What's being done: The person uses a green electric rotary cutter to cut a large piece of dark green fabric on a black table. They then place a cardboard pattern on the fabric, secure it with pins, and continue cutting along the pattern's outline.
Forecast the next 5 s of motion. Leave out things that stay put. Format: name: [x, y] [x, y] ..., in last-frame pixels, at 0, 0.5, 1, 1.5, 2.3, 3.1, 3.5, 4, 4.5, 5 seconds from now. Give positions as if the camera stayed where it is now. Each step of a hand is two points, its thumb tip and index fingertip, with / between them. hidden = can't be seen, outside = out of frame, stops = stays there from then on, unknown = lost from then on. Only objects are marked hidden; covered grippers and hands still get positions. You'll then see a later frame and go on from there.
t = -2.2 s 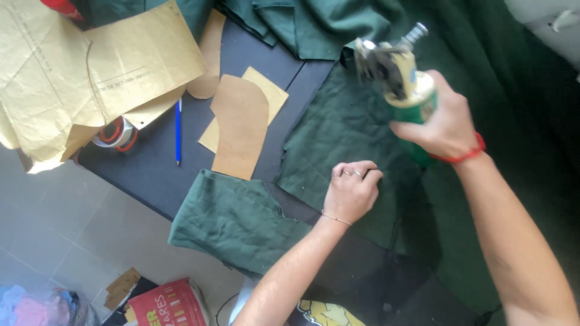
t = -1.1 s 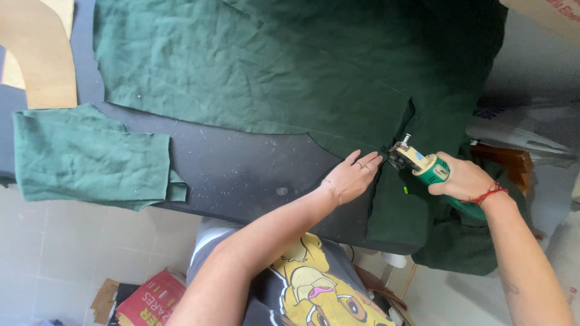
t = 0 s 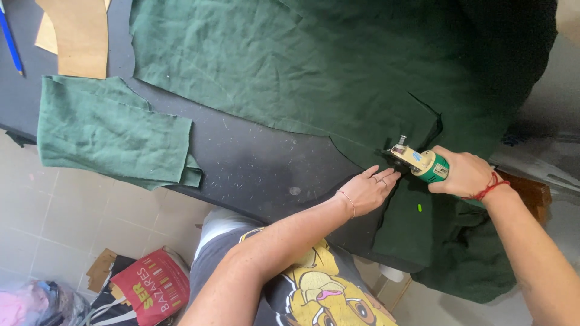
green electric rotary cutter: [432, 168] [411, 158] [397, 151] [405, 163] [409, 243] [394, 156] [386, 150] [363, 136] [327, 124] [288, 113]
green fabric scrap strip: hidden hidden hidden hidden hidden [335, 147] [335, 145] [330, 153] [308, 159] [283, 166]
left hand: [380, 196]/[396, 182] [380, 196]/[396, 184] [377, 199]/[395, 183] [326, 176]/[342, 172] [382, 171]/[413, 152] [336, 160]/[330, 160] [340, 164]/[336, 162] [341, 173]/[336, 171] [338, 195]/[337, 189] [333, 216]/[336, 211]
right hand: [433, 189]/[430, 162] [413, 180]/[412, 152] [391, 174]/[399, 147] [407, 186]/[408, 163] [397, 248]/[404, 238] [382, 178]/[396, 151] [376, 171]/[387, 143] [357, 159]/[366, 132] [324, 149]/[335, 121] [284, 139]/[295, 108]

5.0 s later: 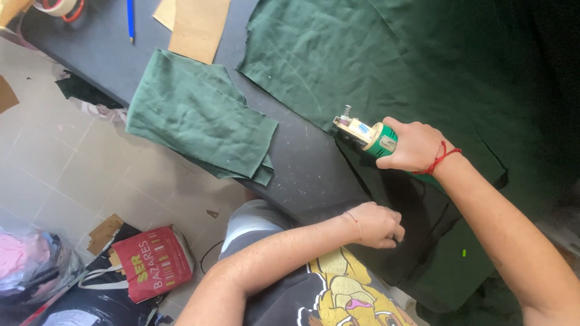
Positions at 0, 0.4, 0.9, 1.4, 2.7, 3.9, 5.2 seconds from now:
green electric rotary cutter: [381, 140] [353, 129] [336, 163] [334, 141] [286, 30] outside outside
green fabric scrap strip: [367, 190] [348, 193] hidden hidden [339, 187] stops
green fabric scrap strip: hidden hidden hidden hidden hidden [254, 16] outside
left hand: [394, 246]/[396, 241] [341, 217]/[346, 209] [296, 118]/[304, 111] [295, 118]/[304, 114] [288, 86]/[292, 88] [234, 18]/[241, 12] outside
right hand: [373, 164]/[386, 136] [350, 154]/[362, 127] [320, 176]/[346, 163] [317, 156]/[346, 146] [282, 67]/[308, 45] outside/[259, 48] outside

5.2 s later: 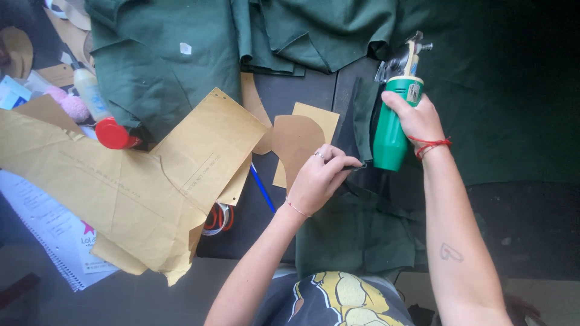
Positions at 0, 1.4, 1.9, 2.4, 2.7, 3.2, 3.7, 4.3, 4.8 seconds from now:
green electric rotary cutter: [399, 104] [511, 216] [533, 239] stops
green trouser-leg fabric panel: [353, 234] [353, 234] [353, 234] [358, 243] [378, 265] outside [529, 136] [502, 141] [492, 158]
green trouser-leg fabric panel: hidden hidden hidden hidden hidden hidden [502, 180] [496, 182] [508, 205]
green fabric scrap strip: [381, 201] [159, 316] hidden hidden hidden hidden hidden hidden hidden
green fabric scrap strip: [362, 122] [149, 312] hidden hidden hidden hidden hidden hidden hidden
left hand: [346, 167]/[357, 164] [129, 325]/[121, 324] [255, 278]/[254, 275] [378, 214]/[394, 207] [371, 227]/[389, 214] [434, 161]/[426, 139] [428, 128]/[414, 121] [385, 139]/[368, 120] [414, 190]/[402, 170]
right hand: [373, 91]/[405, 94] [502, 223]/[509, 228] [413, 245]/[426, 231] [398, 244]/[403, 241] [444, 321]/[448, 323] outside outside outside outside

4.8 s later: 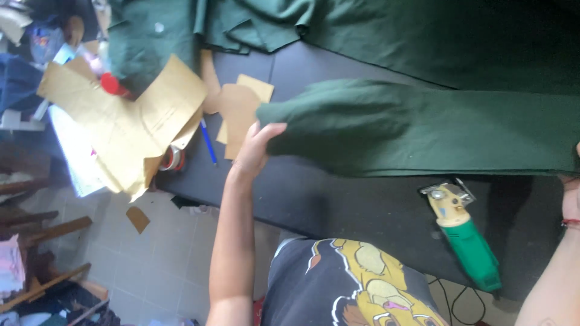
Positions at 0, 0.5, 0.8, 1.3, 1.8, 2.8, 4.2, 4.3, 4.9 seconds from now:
green trouser-leg fabric panel: [408, 129] [290, 161] [309, 157] [309, 149] stops
green trouser-leg fabric panel: [408, 172] [288, 199] hidden hidden hidden hidden hidden hidden hidden
blue pen with white cap: [208, 142] [208, 142] [208, 142] [208, 142] [205, 131] [209, 152] [212, 151] [219, 150] [215, 184]
roll of white tape: [170, 158] [170, 158] [170, 158] [170, 158] [167, 152] [210, 182] [222, 182] [224, 179] [210, 172]
left hand: [283, 125]/[286, 113] [238, 178]/[232, 172] [328, 190]/[329, 165] [258, 163]/[259, 157] [173, 158]/[166, 157] [185, 185]/[191, 190] [186, 184]/[193, 189] [185, 181]/[194, 185] [195, 166]/[196, 157]
right hand: [577, 148]/[579, 133] [337, 165]/[339, 147] [384, 182]/[382, 176] [328, 185]/[324, 180] [207, 150]/[219, 146] [179, 154]/[187, 171] [183, 153]/[190, 168] [192, 146]/[197, 160] [203, 163]/[202, 164]

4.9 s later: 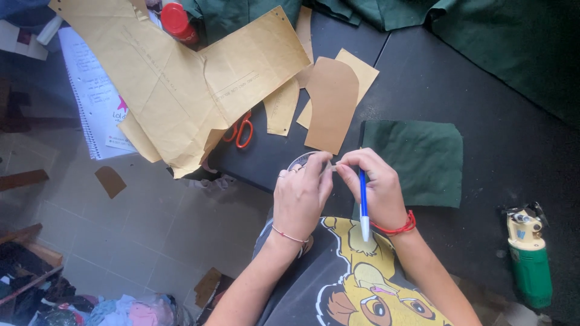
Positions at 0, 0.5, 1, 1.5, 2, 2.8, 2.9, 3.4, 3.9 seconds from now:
green trouser-leg fabric panel: [415, 163] [415, 163] [415, 163] [421, 167] [424, 159] [424, 159] [424, 159] [432, 163] [397, 156]
small folded green fabric piece: hidden hidden outside outside outside [548, 197] [569, 203] outside [402, 164]
blue pen with white cap: [363, 195] [390, 209] [417, 174] [435, 185] [474, 183] [482, 183] stops
roll of white tape: [306, 168] [273, 155] [287, 150] stops
small white tape label: [333, 168] [356, 174] [321, 78] outside stops
left hand: [328, 166]/[328, 155] [289, 153]/[289, 147] [321, 165]/[331, 155] [394, 173]/[375, 169] [337, 25]/outside [515, 163]/[513, 150] [480, 167]/[467, 149] [406, 154]/[400, 143] [346, 155]/[336, 140]
right hand: [340, 165]/[338, 166] [365, 169]/[365, 169] [417, 170]/[434, 165] [430, 185]/[440, 184] [468, 194]/[471, 201] [552, 188]/[563, 187] outside outside [456, 194]/[460, 178]

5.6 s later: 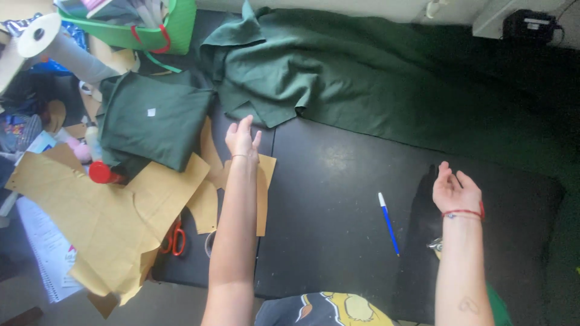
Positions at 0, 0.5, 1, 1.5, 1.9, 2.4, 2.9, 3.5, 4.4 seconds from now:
green electric rotary cutter: [489, 294] [489, 294] [489, 294] [489, 294] [489, 294] [489, 294] [489, 294] [435, 302] [441, 299]
large dark green fabric: [399, 86] [382, 108] [433, 130] [456, 132] [421, 167] [416, 166] [417, 167] [417, 168] [388, 152]
blue pen with white cap: [389, 224] [389, 224] [389, 224] [389, 224] [389, 224] [389, 224] [389, 224] [389, 224] [326, 258]
brown curved cardboard pattern: [259, 199] [259, 199] [259, 199] [259, 199] [259, 199] [259, 199] [259, 199] [259, 199] [227, 189]
pale yellow cardboard pattern: [267, 167] [267, 167] [267, 167] [267, 167] [267, 167] [267, 167] [267, 167] [267, 167] [248, 177]
left hand: [249, 116]/[234, 123] [227, 145]/[230, 132] [269, 116]/[273, 112] [299, 140]/[296, 121] [292, 202]/[277, 197] [277, 220]/[264, 212] [274, 219]/[264, 219] [265, 224]/[255, 223] [224, 217]/[212, 191]
right hand: [456, 174]/[449, 172] [556, 175]/[558, 181] unknown

